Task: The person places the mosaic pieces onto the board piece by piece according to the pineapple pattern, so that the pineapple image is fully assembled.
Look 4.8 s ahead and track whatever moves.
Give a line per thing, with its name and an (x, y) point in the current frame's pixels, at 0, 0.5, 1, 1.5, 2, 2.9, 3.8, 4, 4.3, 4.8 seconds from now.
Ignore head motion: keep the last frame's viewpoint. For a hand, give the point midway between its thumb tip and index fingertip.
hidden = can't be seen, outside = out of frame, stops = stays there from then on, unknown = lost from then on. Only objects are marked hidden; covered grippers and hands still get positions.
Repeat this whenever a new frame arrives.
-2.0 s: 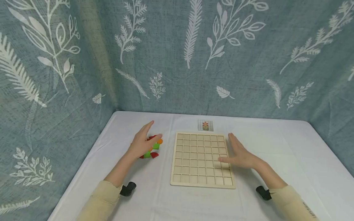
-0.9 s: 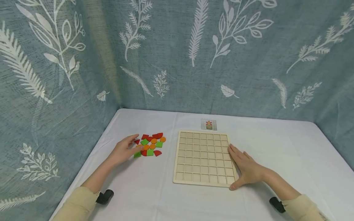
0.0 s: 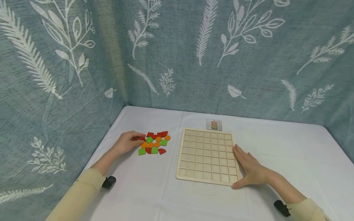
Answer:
red triangle tile: (143, 139) (142, 140) (143, 140) (143, 140) (142, 140) (154, 133) (204, 138) (206, 139) stops
left hand: (139, 137) (136, 138) (135, 139) (137, 139) (136, 139) (149, 133) (197, 137) (199, 137) stops

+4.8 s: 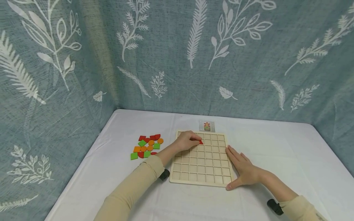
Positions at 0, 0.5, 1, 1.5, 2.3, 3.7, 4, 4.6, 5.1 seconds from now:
orange square tile: (137, 149) (137, 149) (137, 149) (137, 149) (137, 149) (153, 141) (174, 141) (198, 147) (201, 147)
left hand: (193, 140) (194, 140) (190, 138) (153, 134) (128, 147) (145, 142) (166, 142) (190, 146) (192, 147)

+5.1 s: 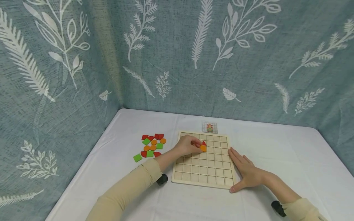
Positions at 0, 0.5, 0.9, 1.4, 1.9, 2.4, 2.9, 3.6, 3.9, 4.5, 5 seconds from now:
left hand: (195, 147) (195, 148) (194, 147) (172, 140) (139, 133) (137, 135) (140, 137) (144, 141) (148, 142) stops

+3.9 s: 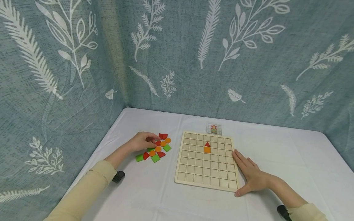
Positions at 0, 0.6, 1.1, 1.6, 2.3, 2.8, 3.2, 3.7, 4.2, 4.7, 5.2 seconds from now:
red quarter-circle tile: (158, 143) (158, 144) (157, 143) (157, 144) (158, 142) (158, 143) (163, 139) (191, 143) (200, 149) stops
left hand: (152, 142) (153, 143) (152, 142) (152, 144) (154, 143) (152, 143) (158, 139) (184, 143) (195, 148) (194, 146) (192, 143)

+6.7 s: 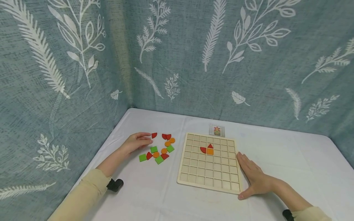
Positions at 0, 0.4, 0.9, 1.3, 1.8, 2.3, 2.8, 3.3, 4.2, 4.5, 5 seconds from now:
red quarter-circle tile: (149, 156) (149, 156) (150, 156) (150, 156) (152, 156) (153, 158) (160, 152) (193, 144) (216, 151) stops
left hand: (145, 137) (144, 147) (143, 154) (146, 155) (148, 156) (146, 156) (153, 153) (185, 145) (208, 152) stops

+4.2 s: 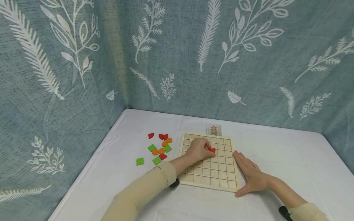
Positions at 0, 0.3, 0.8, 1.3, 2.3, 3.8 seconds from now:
left hand: (205, 151) (205, 151) (206, 150) (202, 142) (153, 143) (142, 138)

